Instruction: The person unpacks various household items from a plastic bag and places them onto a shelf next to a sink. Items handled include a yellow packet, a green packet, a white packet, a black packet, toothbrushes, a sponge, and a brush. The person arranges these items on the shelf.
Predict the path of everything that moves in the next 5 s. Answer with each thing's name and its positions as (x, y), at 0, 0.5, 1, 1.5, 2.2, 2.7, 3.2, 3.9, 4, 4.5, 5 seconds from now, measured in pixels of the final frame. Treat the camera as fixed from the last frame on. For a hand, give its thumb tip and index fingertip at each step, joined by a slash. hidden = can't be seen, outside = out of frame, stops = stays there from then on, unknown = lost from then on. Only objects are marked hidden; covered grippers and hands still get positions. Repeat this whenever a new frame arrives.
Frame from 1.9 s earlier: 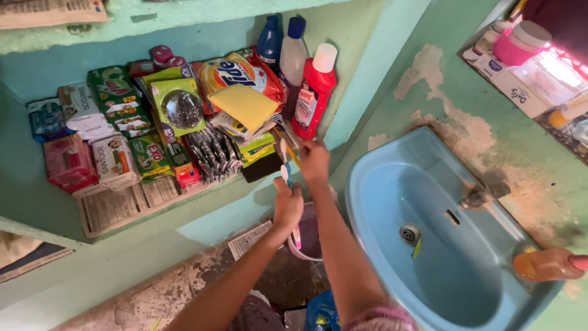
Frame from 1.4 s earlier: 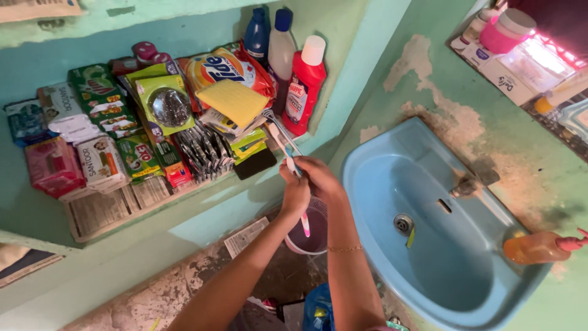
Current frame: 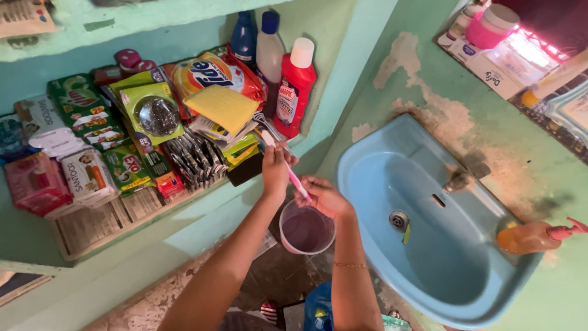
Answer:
pink toothbrush: (290, 173) (287, 131) (283, 134) (287, 138) (272, 145) stops
yellow sponge: (222, 108) (222, 108) (222, 108) (222, 108) (222, 108) (223, 99) (288, 137) (291, 192) (287, 172) (277, 99) (176, 92)
stack of green and white packets: (233, 141) (233, 141) (233, 141) (233, 141) (233, 141) (220, 138) (223, 152) (186, 158) stops
dark scouring pad: hidden hidden hidden hidden hidden (213, 118) (232, 113) (232, 113) (232, 113) (240, 108) (240, 107)
left hand: (280, 144)/(287, 142) (289, 169)/(290, 147) (285, 171)/(278, 138) (294, 173)/(279, 141) (246, 130)/(227, 107) (230, 131)/(206, 104) (253, 148)/(216, 89) (264, 165)/(269, 149) (265, 166)/(263, 140) (230, 116)/(193, 105) (203, 97)/(197, 88)
right hand: (306, 179)/(296, 183) (302, 148)/(300, 142) (300, 149)/(300, 143) (308, 157)/(303, 153) (303, 128)/(306, 117) (236, 126)/(249, 89) (292, 153)/(308, 143) (283, 202)/(307, 189) (287, 185)/(309, 171) (291, 111)/(282, 109) (234, 118)/(244, 88)

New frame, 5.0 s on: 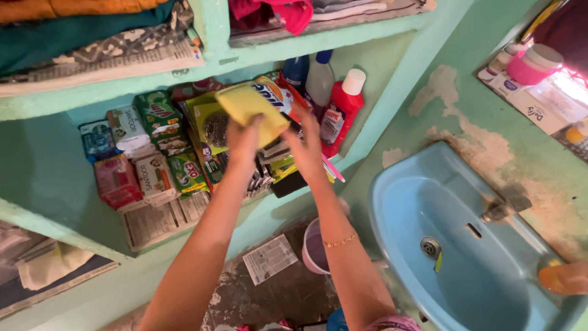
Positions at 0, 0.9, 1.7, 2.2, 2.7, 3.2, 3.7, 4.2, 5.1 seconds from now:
yellow sponge: (251, 111) (261, 131) (258, 137) (277, 132) (291, 149) (262, 142) (276, 159) (272, 159) (283, 182)
stack of green and white packets: (279, 158) (279, 164) (274, 169) (280, 176) (328, 192) (339, 191) (336, 179) (323, 166) (269, 153)
dark scouring pad: (290, 124) (287, 125) (284, 128) (321, 153) (364, 182) (373, 185) (371, 174) (358, 156) (285, 128)
left hand: (261, 115)/(254, 108) (261, 127)/(262, 126) (258, 133)/(260, 132) (274, 130)/(281, 127) (287, 145)/(287, 137) (281, 163)/(268, 143) (291, 180)/(275, 150) (282, 184)/(290, 166) (236, 139)/(241, 134)
right hand: (285, 134)/(295, 108) (287, 133)/(285, 139) (281, 138)/(275, 149) (309, 135)/(294, 149) (369, 185)/(341, 179) (378, 188)/(349, 180) (377, 175)/(348, 171) (363, 159)/(335, 154) (287, 131)/(279, 137)

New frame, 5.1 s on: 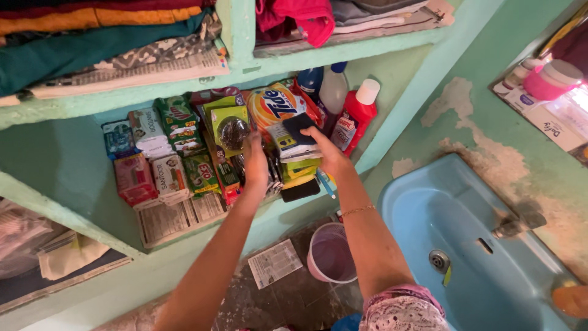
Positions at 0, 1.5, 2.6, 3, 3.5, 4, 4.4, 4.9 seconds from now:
stack of green and white packets: (296, 152) (304, 155) (299, 152) (297, 163) (300, 161) (285, 165) stops
dark scouring pad: (301, 128) (307, 125) (303, 125) (294, 128) (294, 127) (288, 130) (281, 133) (281, 133)
steel scrubber on green card: (231, 131) (231, 131) (231, 131) (231, 131) (231, 131) (231, 131) (224, 128) (216, 123)
left hand: (254, 136)/(258, 132) (290, 138)/(277, 136) (287, 140)/(273, 131) (286, 143)/(267, 132) (286, 137)/(266, 126) (220, 128)/(188, 114) (217, 144)/(206, 135) (199, 140)/(191, 127)
right hand: (305, 131)/(295, 137) (323, 164)/(320, 151) (316, 134)/(318, 118) (300, 139)/(304, 127) (313, 136)/(311, 121) (265, 128)/(270, 105) (231, 138)/(236, 119) (224, 130)/(238, 116)

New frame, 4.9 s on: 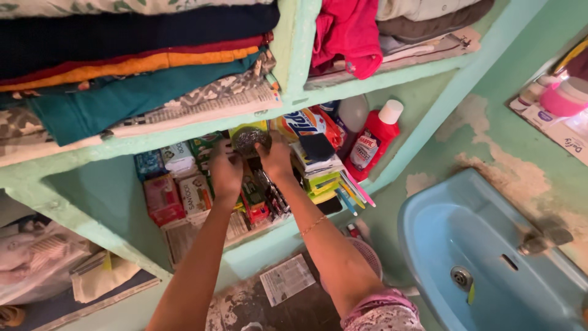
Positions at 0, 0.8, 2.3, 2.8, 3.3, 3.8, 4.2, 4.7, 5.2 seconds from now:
steel scrubber on green card: (250, 139) (251, 139) (258, 142) (259, 146) (261, 145) (262, 147) (260, 149) (256, 149) (255, 149)
left hand: (237, 154)/(231, 143) (254, 171)/(236, 155) (255, 173)/(244, 159) (258, 174)/(246, 157) (255, 175)/(244, 157) (253, 175)/(244, 157) (247, 177)/(239, 159) (251, 173)/(236, 153) (263, 177)/(238, 150)
right hand: (257, 145)/(269, 132) (252, 144)/(268, 120) (263, 150)/(269, 119) (271, 149)/(262, 118) (266, 153)/(260, 120) (268, 151)/(263, 123) (274, 150)/(261, 129) (268, 153)/(256, 128) (269, 149)/(254, 134)

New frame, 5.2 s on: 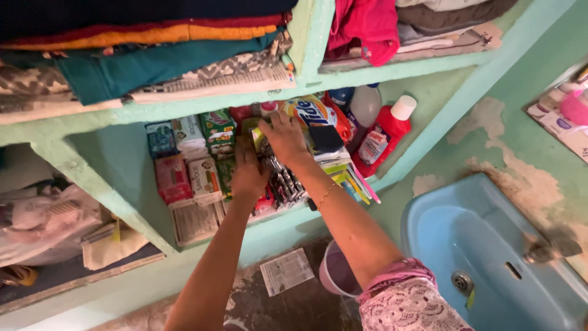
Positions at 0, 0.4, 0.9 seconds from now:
left hand: (268, 167)/(245, 138) (267, 166)/(249, 140) (265, 154)/(242, 131)
right hand: (277, 139)/(262, 123) (279, 143)/(264, 121) (277, 140)/(269, 112)

